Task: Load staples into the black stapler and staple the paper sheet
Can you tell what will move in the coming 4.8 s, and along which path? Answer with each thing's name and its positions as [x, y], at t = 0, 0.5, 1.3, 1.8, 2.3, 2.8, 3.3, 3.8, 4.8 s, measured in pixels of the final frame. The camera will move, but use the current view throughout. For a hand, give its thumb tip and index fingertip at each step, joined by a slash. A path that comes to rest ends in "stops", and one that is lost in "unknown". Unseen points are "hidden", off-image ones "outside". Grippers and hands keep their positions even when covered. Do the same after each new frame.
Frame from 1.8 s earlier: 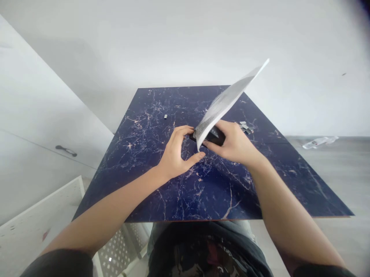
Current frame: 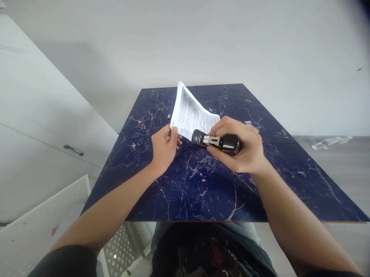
printed paper sheet: [192, 117] [192, 121] [191, 131] [196, 145] [186, 160] [182, 158] stops
black stapler: [216, 142] [242, 144] [244, 135] [220, 132] [224, 139] [220, 137] [218, 139] stops
left hand: [178, 127]/[180, 136] [178, 128]/[179, 134] [174, 148]/[175, 137] [174, 148]/[174, 150] [186, 158]/[188, 154] [192, 168]/[196, 148] [195, 166]/[196, 146] [202, 174]/[202, 153] [201, 177]/[202, 153]
right hand: [211, 152]/[216, 146] [219, 156]/[225, 142] [224, 149]/[235, 137] [214, 139]/[219, 132] [217, 140]/[218, 134] [214, 138]/[215, 134] [211, 141]/[213, 137] stops

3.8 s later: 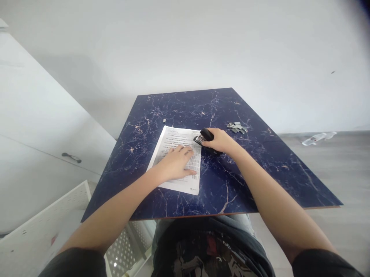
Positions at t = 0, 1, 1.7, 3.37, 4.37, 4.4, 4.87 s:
printed paper sheet: [176, 158] [176, 159] [176, 158] [148, 180] stops
black stapler: [208, 140] [208, 140] [208, 140] [208, 138] [199, 143] [199, 143] [226, 144]
left hand: [196, 172]/[196, 154] [195, 175]/[196, 154] [195, 175]/[195, 155] [158, 179]/[175, 164] [188, 150]/[187, 146] [188, 150]/[187, 146] [187, 151]/[189, 150]
right hand: [203, 143]/[204, 139] [203, 143]/[204, 139] [203, 143]/[205, 140] [204, 140]/[205, 136] [197, 146]/[196, 143] [197, 146]/[196, 143] [222, 148]/[224, 146]

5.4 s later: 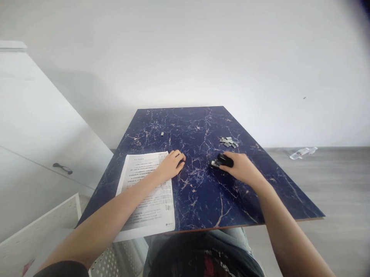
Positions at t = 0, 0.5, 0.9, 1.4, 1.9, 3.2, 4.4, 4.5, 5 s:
black stapler: [224, 162] [190, 156] [194, 156] [192, 155] [192, 155] [193, 154] [193, 149] stops
left hand: [183, 162]/[185, 162] [179, 161]/[182, 157] [183, 159]/[182, 158] [182, 159]/[181, 158] [182, 160]/[181, 157] [180, 160]/[181, 156] [174, 155]/[176, 152] [173, 155]/[175, 152] [175, 153]/[174, 149]
right hand: [219, 165]/[223, 164] [188, 160]/[186, 154] [206, 146]/[200, 149] [199, 147]/[195, 148] [198, 147]/[195, 148] [200, 146]/[198, 147] [200, 144]/[199, 145] stops

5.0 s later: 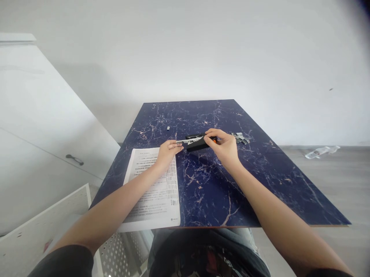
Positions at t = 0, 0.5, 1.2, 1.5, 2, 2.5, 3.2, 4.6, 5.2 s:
black stapler: [200, 142] [197, 144] [198, 139] [199, 141] [195, 144] [194, 141] [197, 143] [195, 152] [195, 152]
left hand: [182, 147]/[181, 143] [178, 144]/[180, 141] [175, 138]/[179, 137] [176, 139]/[181, 139] [184, 143]/[188, 147] [180, 143]/[182, 146] [181, 143]/[182, 142] [188, 154]/[187, 147] [177, 143]/[179, 143]
right hand: [208, 139]/[206, 138] [205, 146]/[202, 146] [205, 145]/[206, 134] [206, 141]/[206, 137] [206, 135]/[203, 135] [203, 143]/[201, 134] [202, 151]/[201, 143] [204, 141]/[202, 141] [242, 133]/[240, 133]

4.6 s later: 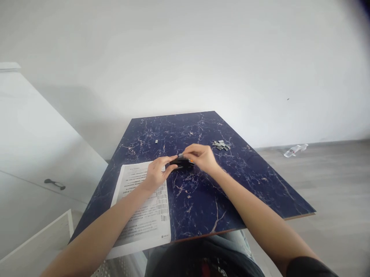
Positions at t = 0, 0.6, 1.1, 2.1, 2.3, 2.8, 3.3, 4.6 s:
black stapler: [181, 163] [180, 163] [180, 164] [244, 170] [243, 171] stops
left hand: [174, 166]/[173, 160] [163, 157]/[166, 156] [160, 154]/[162, 160] [169, 165]/[169, 167] [169, 165]/[169, 167] [176, 166]/[172, 171] [179, 181]/[172, 184] [178, 180]/[165, 183]
right hand: [187, 153]/[185, 153] [222, 142]/[221, 142] [182, 167]/[180, 154] [243, 172]/[244, 167] [241, 173]/[244, 168] [207, 167]/[210, 172] [178, 170]/[183, 173] [180, 173]/[187, 175]

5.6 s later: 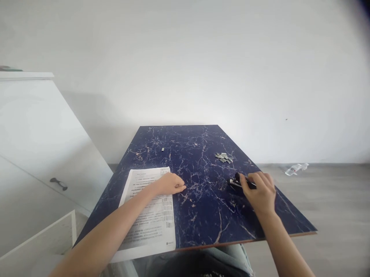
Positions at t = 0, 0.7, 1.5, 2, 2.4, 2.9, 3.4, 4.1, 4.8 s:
black stapler: [246, 185] [248, 185] [194, 168] stops
small strip of staples: [163, 149] [163, 149] [163, 149] hidden hidden hidden hidden hidden [172, 159]
left hand: [185, 187]/[174, 187] [185, 187]/[174, 187] [180, 171]/[168, 178] [167, 149]/[165, 156] [164, 152]/[165, 150] [161, 152]/[165, 151] [174, 162]/[178, 163] [184, 169]/[184, 168] [171, 162]/[175, 160]
right hand: [241, 177]/[246, 181] [247, 187]/[250, 183] [196, 170]/[198, 166] [197, 171]/[197, 165] [204, 161]/[200, 162] [203, 163]/[201, 162] [199, 163]/[197, 164] [195, 171]/[195, 165] [195, 171]/[196, 166]

